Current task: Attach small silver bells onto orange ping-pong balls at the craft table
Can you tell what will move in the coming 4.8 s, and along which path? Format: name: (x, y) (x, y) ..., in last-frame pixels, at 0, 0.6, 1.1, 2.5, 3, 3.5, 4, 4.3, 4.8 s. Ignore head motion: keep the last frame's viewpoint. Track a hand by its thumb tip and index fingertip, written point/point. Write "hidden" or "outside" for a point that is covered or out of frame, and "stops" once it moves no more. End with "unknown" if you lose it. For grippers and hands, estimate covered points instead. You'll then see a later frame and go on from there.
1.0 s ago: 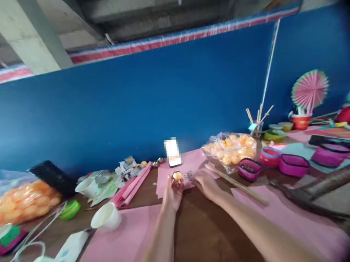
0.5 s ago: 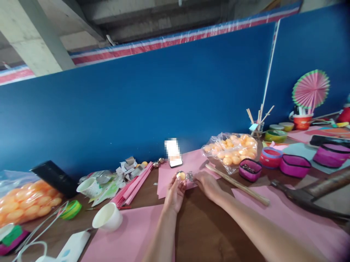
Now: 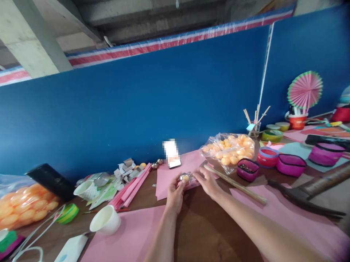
right hand: (195, 173)/(193, 174) (191, 177)/(189, 179) (191, 177)/(188, 180) (190, 179)/(190, 183) (191, 180)/(190, 182) (191, 180)/(190, 181) (191, 178)/(190, 180) (190, 178)/(190, 176) (199, 172)/(197, 167)

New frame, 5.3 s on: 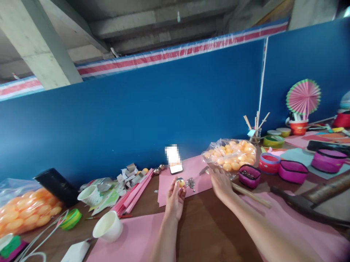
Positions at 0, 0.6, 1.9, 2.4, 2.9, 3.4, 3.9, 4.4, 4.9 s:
small hammer with light wooden handle: (234, 186) (216, 192) (225, 191) (220, 188) (224, 188) stops
large dark claw hammer: (323, 192) (323, 192) (323, 192) (323, 192) (323, 192) (323, 192) (323, 192) (323, 192) (332, 195)
creased pink paper sheet: (295, 224) (295, 224) (295, 224) (295, 224) outside (289, 246) (294, 253) (288, 250) (288, 250)
right hand: (214, 174)/(209, 170) (198, 183)/(189, 175) (206, 181)/(200, 176) (209, 188)/(207, 184) (280, 251)/(261, 221) (241, 220)/(242, 202) (277, 256)/(259, 227) (303, 220)/(279, 199) (330, 203)/(299, 196)

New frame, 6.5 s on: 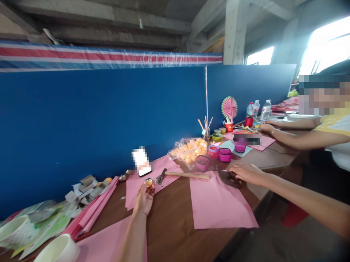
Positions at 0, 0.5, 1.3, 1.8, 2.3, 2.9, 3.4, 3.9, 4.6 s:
orange ping-pong ball with silver studs: (149, 183) (149, 183) (137, 173) (137, 168) (143, 177) (145, 183) (145, 184) (147, 184) (147, 182)
large dark claw hammer: (249, 176) (250, 177) (232, 171) stops
left hand: (149, 183)/(149, 181) (148, 183)/(149, 181) (133, 174)/(139, 170) (132, 168)/(138, 166) (141, 176)/(145, 174) (143, 182)/(145, 181) (143, 184)/(145, 180) (145, 182)/(149, 178) (145, 183)/(143, 177)
right hand: (237, 175)/(234, 175) (236, 175)/(233, 174) (192, 247)/(183, 235) outside outside (179, 175)/(177, 176) (179, 169)/(177, 165) (170, 172)/(167, 170) (178, 168)/(175, 165)

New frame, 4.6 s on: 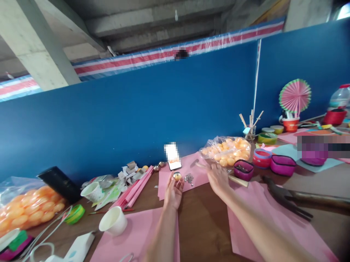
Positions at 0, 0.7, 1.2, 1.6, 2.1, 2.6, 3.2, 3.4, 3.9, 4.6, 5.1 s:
small hammer with light wooden handle: (221, 174) (205, 179) (203, 180) (204, 177) (204, 177) (204, 177) (204, 177) (203, 178) (204, 176) (204, 178) (204, 180)
right hand: (211, 169)/(207, 166) (199, 176)/(191, 168) (197, 178)/(189, 170) (198, 176)/(190, 169) (199, 176)/(191, 168) (198, 176)/(191, 168) (198, 176)/(191, 168) (197, 177)/(190, 169) (199, 174)/(192, 167) (198, 177)/(190, 169) (197, 177)/(190, 170)

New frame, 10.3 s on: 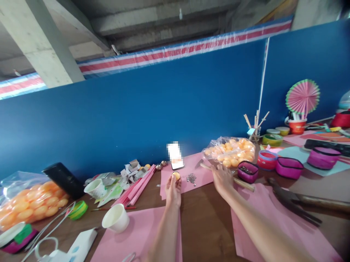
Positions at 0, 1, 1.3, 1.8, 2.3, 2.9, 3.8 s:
orange ping-pong ball with silver studs: (176, 176) (178, 177) (179, 176) (181, 175) (188, 177) stops
left hand: (174, 175)/(174, 174) (177, 176)/(176, 172) (177, 176)/(175, 170) (180, 176)/(178, 169) (186, 178)/(184, 172) (188, 179)/(186, 173) (192, 181)/(189, 173)
right hand: (216, 170)/(212, 168) (196, 183)/(193, 184) (196, 183)/(192, 184) (197, 183)/(197, 186) (199, 178)/(197, 178) (196, 177)/(196, 181) (195, 179)/(195, 180)

